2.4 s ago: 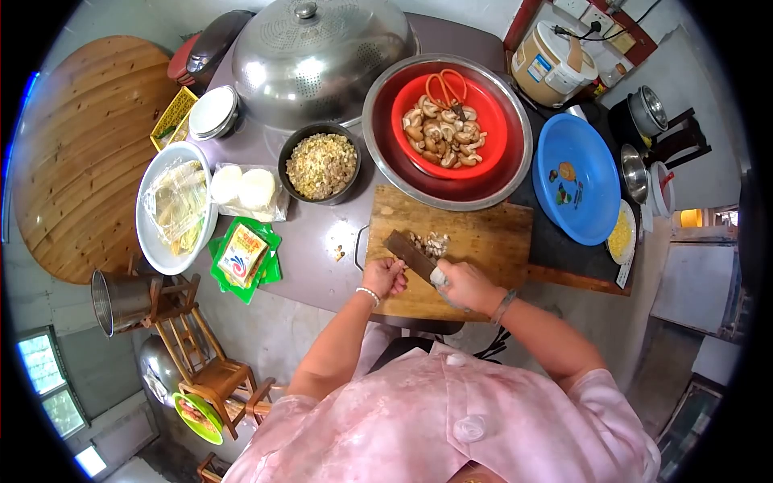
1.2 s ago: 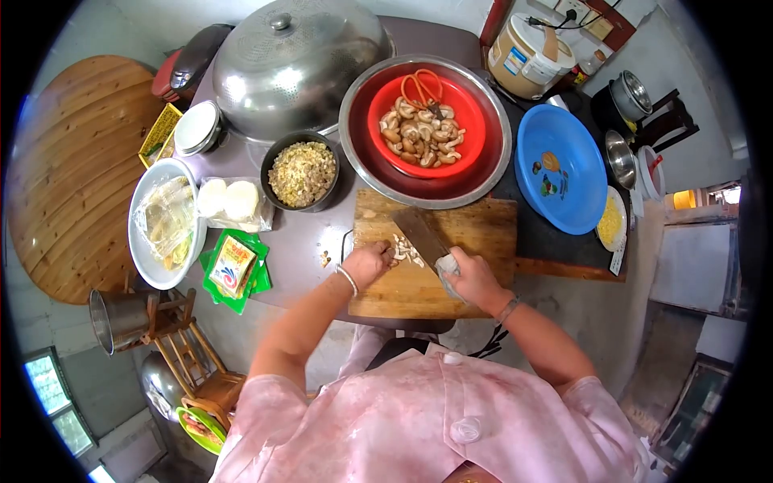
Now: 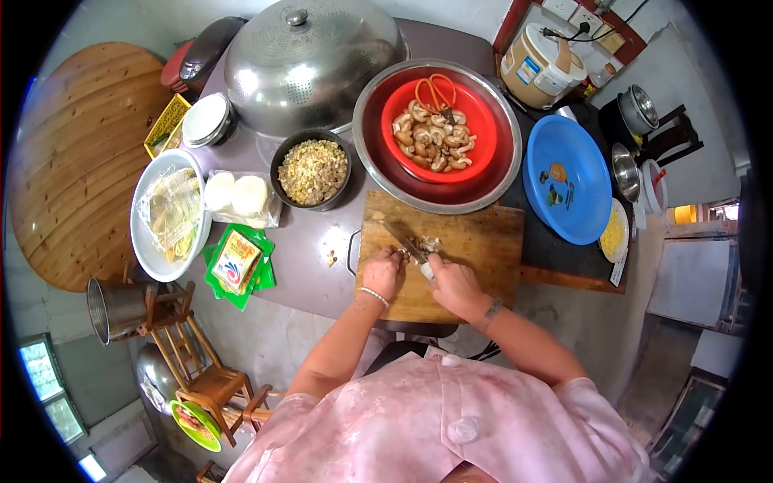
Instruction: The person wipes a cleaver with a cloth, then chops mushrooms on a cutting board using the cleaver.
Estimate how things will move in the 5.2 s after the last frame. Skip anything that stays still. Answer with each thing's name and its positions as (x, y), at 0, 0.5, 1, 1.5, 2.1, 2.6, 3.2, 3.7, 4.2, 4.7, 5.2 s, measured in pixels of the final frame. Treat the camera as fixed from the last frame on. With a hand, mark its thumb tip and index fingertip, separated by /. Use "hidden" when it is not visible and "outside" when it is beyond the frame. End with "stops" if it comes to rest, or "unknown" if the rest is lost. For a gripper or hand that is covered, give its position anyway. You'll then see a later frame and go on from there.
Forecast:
cleaver: (408, 246) (407, 251) (405, 251) (402, 252) (403, 250) (398, 250) (396, 252) (396, 253) (391, 255) (418, 237) (423, 243)
white cloth: (428, 270) (424, 275) (424, 278) (421, 278) (422, 276) (416, 275) (413, 277) (415, 277) (412, 278) (440, 256) (442, 263)
left hand: (405, 262)/(400, 258) (403, 261)/(397, 261) (405, 261)/(398, 260) (401, 263)/(396, 260) (400, 264)/(394, 262) (399, 264)/(391, 262) (394, 266)/(391, 264) (396, 263)/(388, 263) (391, 265)/(386, 265) (391, 265)/(384, 252) (402, 258)/(399, 252)
right hand: (438, 279)/(435, 269) (436, 284)/(432, 273) (435, 286)/(432, 276) (432, 284)/(428, 275) (434, 285)/(430, 274) (429, 285)/(425, 274) (428, 286)/(423, 276) (428, 286)/(425, 274) (425, 288)/(421, 276) (450, 266)/(448, 254) (452, 272)/(449, 264)

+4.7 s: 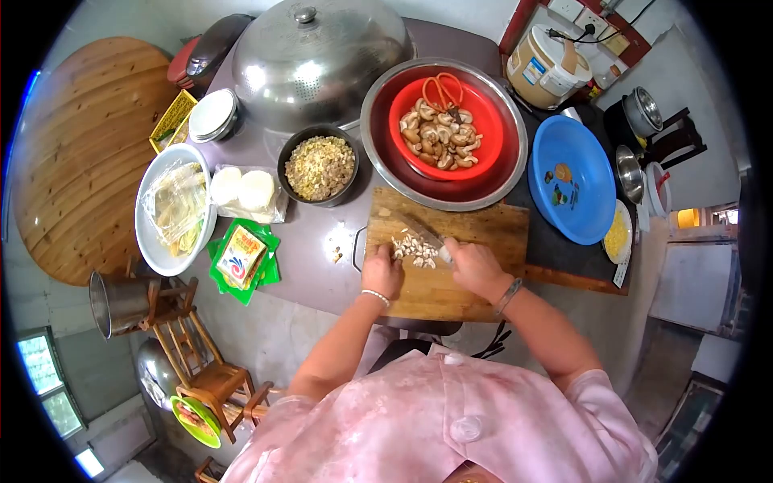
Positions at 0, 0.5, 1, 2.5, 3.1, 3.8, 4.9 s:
cleaver: (424, 233) (427, 240) (444, 233) (415, 253) (421, 246) (413, 243) (424, 237)
white cloth: (446, 252) (446, 260) (461, 249) (437, 275) (443, 273) stops
chopped mushroom pieces: (415, 250) (432, 246) (446, 238) (456, 230) stops
brown mushroom cap: hidden hidden hidden (417, 134) (401, 253) (403, 259) (404, 259)
left hand: (396, 261)/(389, 248) (408, 254)/(405, 248) (414, 249)/(413, 241) (405, 140)/(407, 133) (398, 262)/(399, 244) (402, 269)/(393, 259) (400, 262)/(391, 257)
right hand: (456, 263)/(453, 251) (458, 269)/(455, 261) (473, 261)/(471, 250) (448, 282)/(447, 271) (444, 279)/(448, 264) (438, 278)/(442, 264) (441, 274)/(447, 258)

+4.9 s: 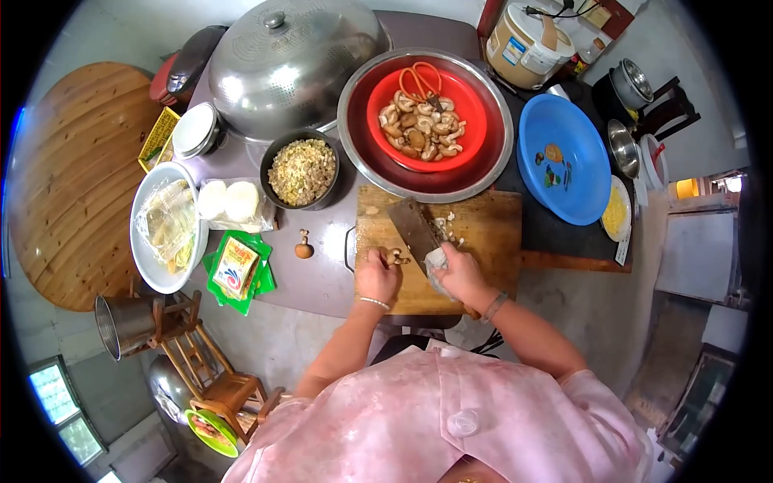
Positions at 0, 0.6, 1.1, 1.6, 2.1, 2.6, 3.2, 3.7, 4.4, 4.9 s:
cleaver: (414, 232) (415, 234) (401, 247) (425, 234) (424, 243) (427, 246) stops
white cloth: (436, 263) (436, 266) (423, 271) (449, 267) (446, 274) (449, 267) (456, 273) stops
blue plastic basin: (564, 159) (564, 159) (564, 159) (564, 159) (564, 159) (564, 159) (564, 159) (563, 158) (592, 199) (533, 161)
brown mushroom cap: (395, 256) (403, 259) (406, 265) stops
mushroom stem scraps: (303, 234) (303, 234) (303, 234) (303, 234) (290, 235) (280, 235) (283, 224) (296, 222) (316, 228) (335, 283)
left hand: (391, 259)/(382, 255) (405, 271)/(400, 259) (407, 272)/(402, 264) (409, 251)/(403, 248) (309, 234)/(303, 229) (282, 235)/(277, 233) (287, 221)/(275, 230) (302, 221)/(295, 221) (334, 224)/(328, 219) (395, 237)/(401, 229)
right hand: (433, 269)/(438, 251) (433, 271)/(439, 257) (431, 281)/(431, 269) (445, 271)/(450, 253) (444, 279)/(449, 262) (458, 271)/(439, 254) (525, 228)/(520, 233) (571, 207)/(567, 206) (595, 261)/(597, 248) (595, 234)/(593, 215)

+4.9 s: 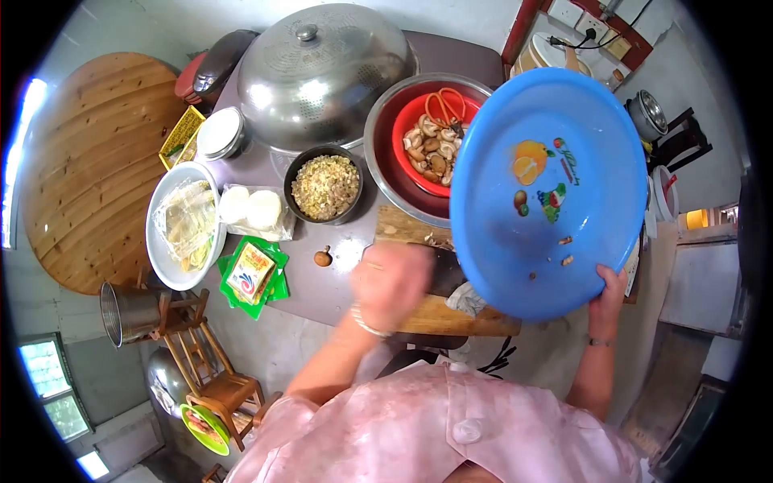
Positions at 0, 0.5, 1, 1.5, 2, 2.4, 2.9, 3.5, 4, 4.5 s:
cleaver: (443, 273) (443, 273) (443, 273) (443, 273) (443, 273) (443, 273) (439, 271) (452, 271) (433, 272) (467, 268)
white cloth: (465, 299) (465, 299) (465, 299) (465, 299) (465, 299) (465, 299) (451, 300) (480, 290) (460, 297) (491, 299)
blue plastic basin: (548, 194) (492, 183) (510, 185) (409, 210) (333, 294) (312, 280) stops
brown mushroom cap: (322, 258) (319, 252) (329, 202) hidden hidden hidden (259, 303) (413, 319) hidden hidden
left hand: (417, 260)/(424, 254) (308, 236)/(316, 247) (322, 193)/(331, 192) (291, 235)/(306, 236) (262, 324)/(274, 325) (251, 300)/(256, 303) (249, 285)/(251, 281) (421, 320)/(423, 320) (408, 290)/(405, 287) (432, 285)/(428, 275)
right hand: (602, 266)/(601, 248) (589, 245)/(586, 226) (593, 253)/(592, 232) (518, 248)/(515, 228) (395, 299)/(398, 292) (369, 293)/(371, 295) (447, 313)/(442, 280) (487, 292)/(477, 275) (461, 301)/(460, 291) (493, 300)/(491, 288)

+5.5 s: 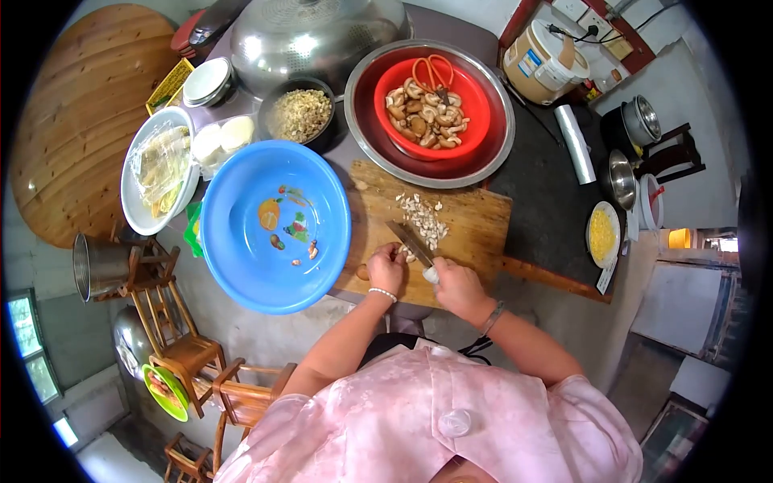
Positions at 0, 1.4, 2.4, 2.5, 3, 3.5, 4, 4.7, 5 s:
cleaver: (413, 245) (408, 251) (411, 248) (411, 247) (404, 250) (456, 238) (459, 241) (425, 238) (418, 237)
white cloth: (431, 274) (424, 283) (431, 276) (430, 275) (419, 282) (467, 279) (470, 281) (436, 271) (431, 272)
left hand: (403, 253)/(398, 246) (400, 253)/(396, 252) (399, 255)/(396, 254) (398, 254)/(396, 253) (396, 255)/(395, 250) (408, 264)/(420, 254) (418, 255)/(422, 247) (413, 253)/(414, 248) (411, 254)/(412, 251)
right hand: (440, 280)/(438, 271) (435, 285)/(433, 278) (440, 281)/(438, 274) (440, 280)/(438, 274) (428, 287)/(425, 278) (466, 279)/(469, 269) (468, 280)/(470, 270) (444, 276)/(442, 263) (441, 278)/(438, 268)

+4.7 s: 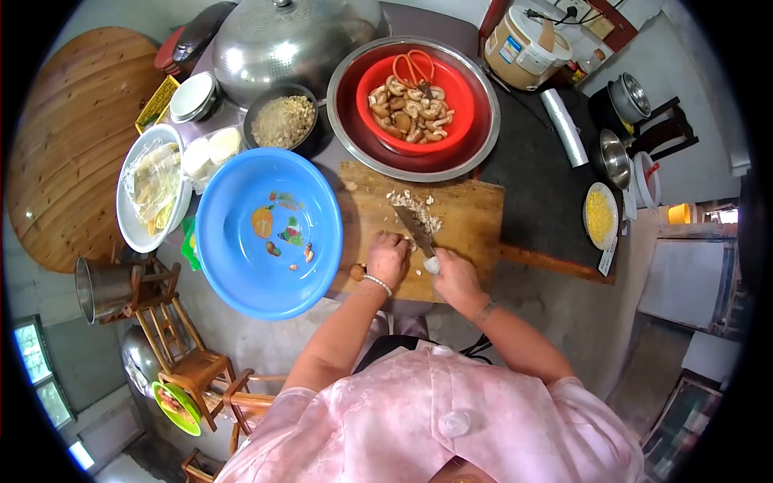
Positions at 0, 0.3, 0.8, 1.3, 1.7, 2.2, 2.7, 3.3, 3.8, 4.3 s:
cleaver: (417, 233) (410, 233) (409, 236) (407, 237) (408, 235) (402, 236) (404, 235) (402, 238) stops
left hand: (408, 249)/(408, 244) (406, 250)/(406, 247) (408, 249)/(407, 247) (407, 250)/(406, 246) (404, 250)/(403, 245) (402, 252)/(402, 249) (405, 256)/(403, 252) (403, 257)/(402, 255) (402, 256)/(398, 253) (397, 257)/(395, 254)
right hand: (440, 269)/(437, 257) (437, 272)/(434, 262) (434, 272)/(431, 262) (433, 272)/(429, 262) (433, 273)/(428, 262) (427, 272)/(423, 261) (431, 273)/(426, 262) (430, 274)/(426, 266) stops

